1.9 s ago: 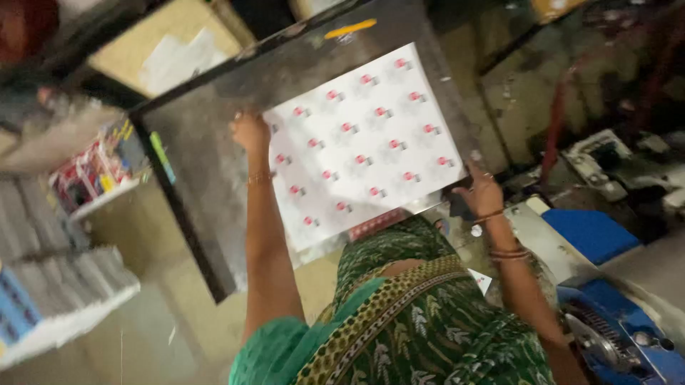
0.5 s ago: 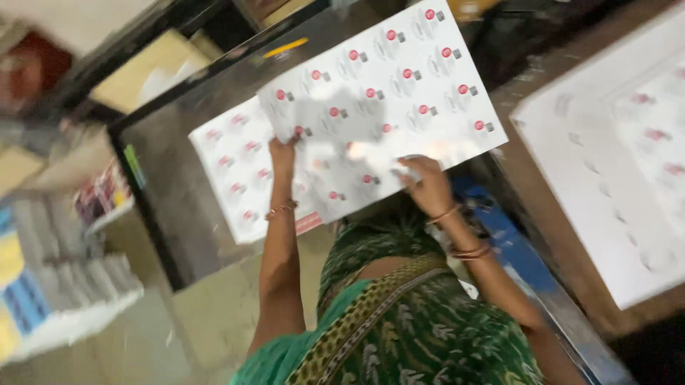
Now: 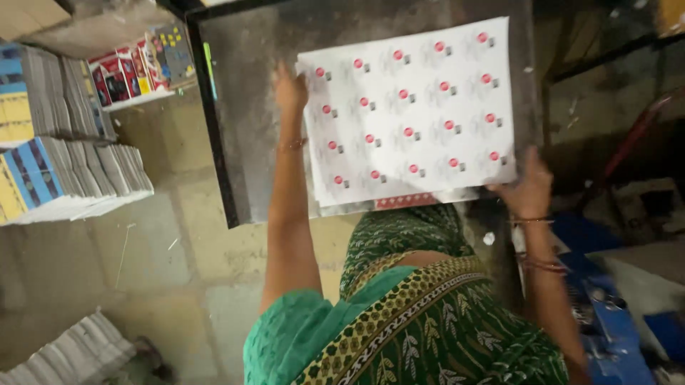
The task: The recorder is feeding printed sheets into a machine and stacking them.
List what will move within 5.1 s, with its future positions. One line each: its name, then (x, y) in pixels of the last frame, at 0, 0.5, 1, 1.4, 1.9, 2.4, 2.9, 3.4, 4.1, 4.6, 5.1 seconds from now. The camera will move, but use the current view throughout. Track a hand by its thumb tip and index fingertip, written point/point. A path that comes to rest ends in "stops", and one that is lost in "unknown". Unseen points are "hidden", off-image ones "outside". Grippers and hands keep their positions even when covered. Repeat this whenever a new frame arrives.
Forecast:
white sheet with red logos: (407, 112) (421, 114) (421, 114) (421, 114) (421, 114) hidden hidden hidden hidden hidden hidden
white sheet with red logos: hidden hidden hidden outside (610, 190) (413, 153) (422, 155) (445, 146) (445, 146) hidden hidden
white sheet with red logos: hidden hidden hidden hidden outside hidden hidden hidden outside (452, 138) (439, 143)
left hand: (302, 75)/(281, 59) (325, 40)/(306, 28) (536, 152)/(539, 149) (543, 173)/(550, 166) (474, 147)/(467, 145) (307, 133)/(292, 124) (318, 88)/(316, 85) (524, 173)/(537, 159) (577, 214)/(585, 189) (344, 134)/(339, 126) (342, 88)/(341, 75)
right hand: (486, 186)/(530, 147) (517, 190)/(547, 171) outside outside (478, 215)/(482, 197) (472, 222)/(481, 191) (503, 217)/(526, 195) (629, 288)/(625, 286) outside (498, 211)/(502, 193) (516, 213)/(542, 185)

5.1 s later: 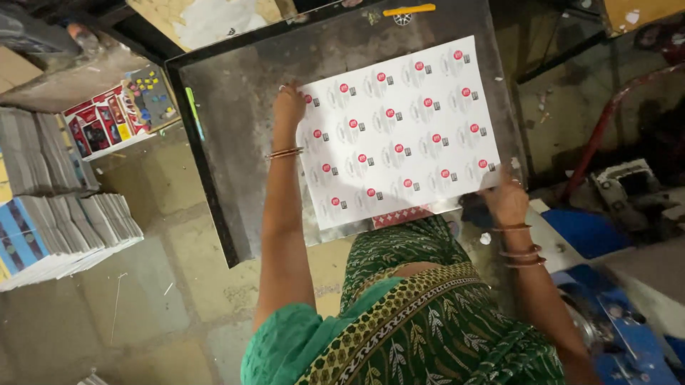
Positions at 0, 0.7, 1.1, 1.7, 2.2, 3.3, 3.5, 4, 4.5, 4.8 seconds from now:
white sheet with red logos: (398, 133) (391, 115) (391, 115) (391, 115) hidden hidden hidden hidden hidden hidden
white sheet with red logos: hidden hidden outside outside (401, 132) (619, 186) (619, 186) (619, 186) (619, 186) hidden
white sheet with red logos: hidden hidden hidden outside outside outside outside outside (436, 127) (391, 141)
left hand: (302, 92)/(299, 80) (504, 164)/(517, 145) (536, 150)/(540, 135) (476, 132)/(473, 131) (288, 131)/(280, 124) (485, 140)/(491, 123) (523, 135)/(528, 118) (558, 174)/(560, 159) (329, 126)/(319, 112) (287, 128)/(275, 125)
right hand: (481, 192)/(502, 162) (549, 228)/(549, 229) outside (497, 183)/(502, 163) (448, 196)/(455, 167) (673, 265)/(657, 268) outside (637, 202)/(628, 195) (483, 194)/(485, 178) (464, 204)/(482, 169)

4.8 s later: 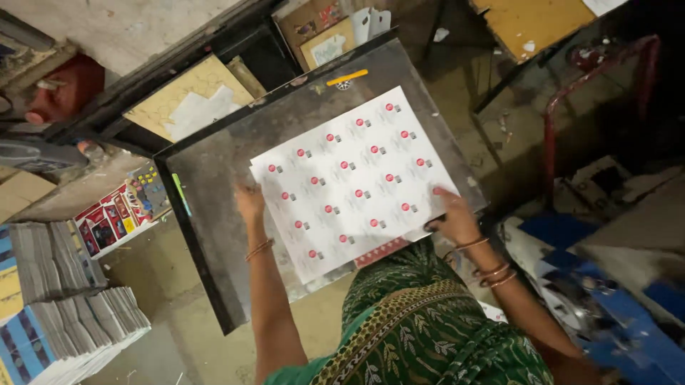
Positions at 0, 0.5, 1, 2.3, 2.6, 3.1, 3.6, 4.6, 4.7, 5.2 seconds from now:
white sheet with red logos: hidden hidden hidden (347, 188) (358, 191) (360, 185) (377, 179) (377, 179) hidden hidden
white sheet with red logos: hidden hidden hidden hidden hidden hidden outside (414, 169) (380, 187) (376, 191)
left hand: (261, 187)/(250, 186) (264, 157)/(253, 148) (416, 156)/(415, 143) (278, 201)/(267, 193) (259, 177)/(241, 165) (305, 152)/(295, 146) (445, 166)/(445, 153) (309, 179)/(305, 175) (291, 196)/(284, 196) (276, 166)/(275, 158)
right hand: (428, 226)/(436, 191) (446, 209)/(461, 180) outside (429, 228)/(427, 207) (456, 229)/(456, 182) (464, 222)/(478, 201) outside (462, 220)/(460, 205) (439, 232)/(437, 215) (463, 224)/(479, 196)

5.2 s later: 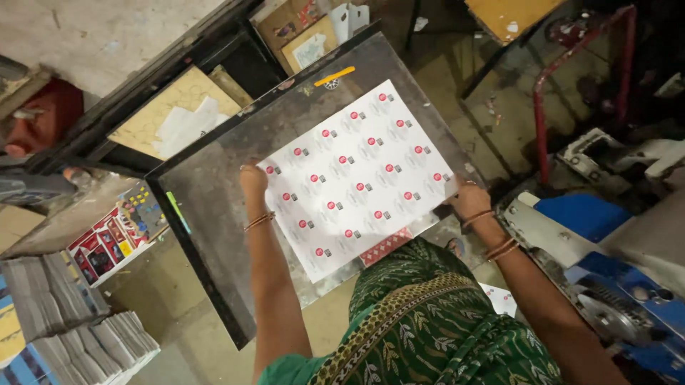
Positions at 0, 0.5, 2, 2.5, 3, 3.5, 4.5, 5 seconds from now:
left hand: (257, 166)/(255, 158) (381, 159)/(372, 143) (270, 203)/(266, 196) (253, 164)/(253, 155) (423, 178)/(425, 168) (467, 173)/(483, 179) (488, 163)/(476, 172) (443, 141)/(466, 145)
right hand: (445, 202)/(457, 173) (475, 226)/(480, 216) (417, 215)/(411, 193) (445, 197)/(449, 173) (404, 188)/(392, 172) (466, 163)/(461, 156) (492, 181)/(461, 165) (478, 236)/(422, 221)

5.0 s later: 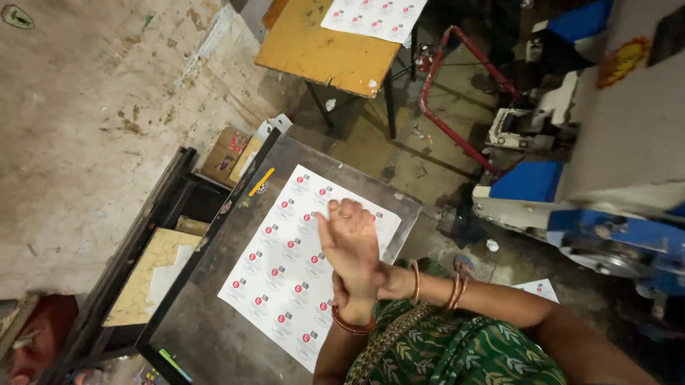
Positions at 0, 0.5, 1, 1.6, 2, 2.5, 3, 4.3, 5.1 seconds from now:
white sheet with red logos: hidden hidden hidden (588, 50) (588, 50) hidden hidden (306, 260) (315, 265)
left hand: (316, 216)/(333, 211) (370, 236)/(369, 228) (319, 218)/(339, 222) (338, 222)/(350, 208) (416, 241)/(384, 195) (377, 210)/(366, 186) (466, 175)/(482, 183) (264, 306)/(253, 306) (243, 283)/(227, 285)
right hand: (377, 278)/(337, 286) (372, 234)/(350, 237) (384, 326)/(342, 318) (374, 231)/(336, 247) (416, 227)/(369, 191) (387, 286)/(379, 227) (469, 255)/(467, 206) (385, 249)/(376, 239) (407, 247)/(399, 215)

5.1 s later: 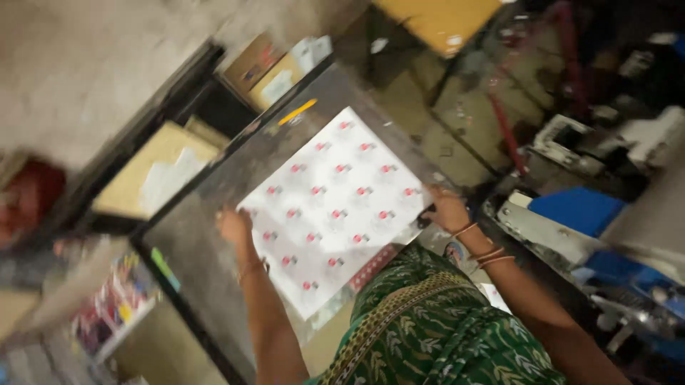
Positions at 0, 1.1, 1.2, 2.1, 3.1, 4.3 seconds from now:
white sheet with red logos: (332, 209) (344, 198) (344, 198) hidden hidden hidden
white sheet with red logos: hidden outside (621, 99) (332, 209) (338, 189) hidden
white sheet with red logos: hidden hidden hidden hidden outside (335, 216)
left hand: (245, 206)/(228, 204) (470, 173)/(463, 152) (457, 159)/(449, 146) (243, 218)/(231, 216) (414, 158)/(414, 149) (263, 250)/(254, 247)
right hand: (423, 216)/(426, 183) (576, 128)/(598, 130) (495, 158)/(501, 158) (434, 220)/(419, 171) outside (411, 231)/(402, 216)

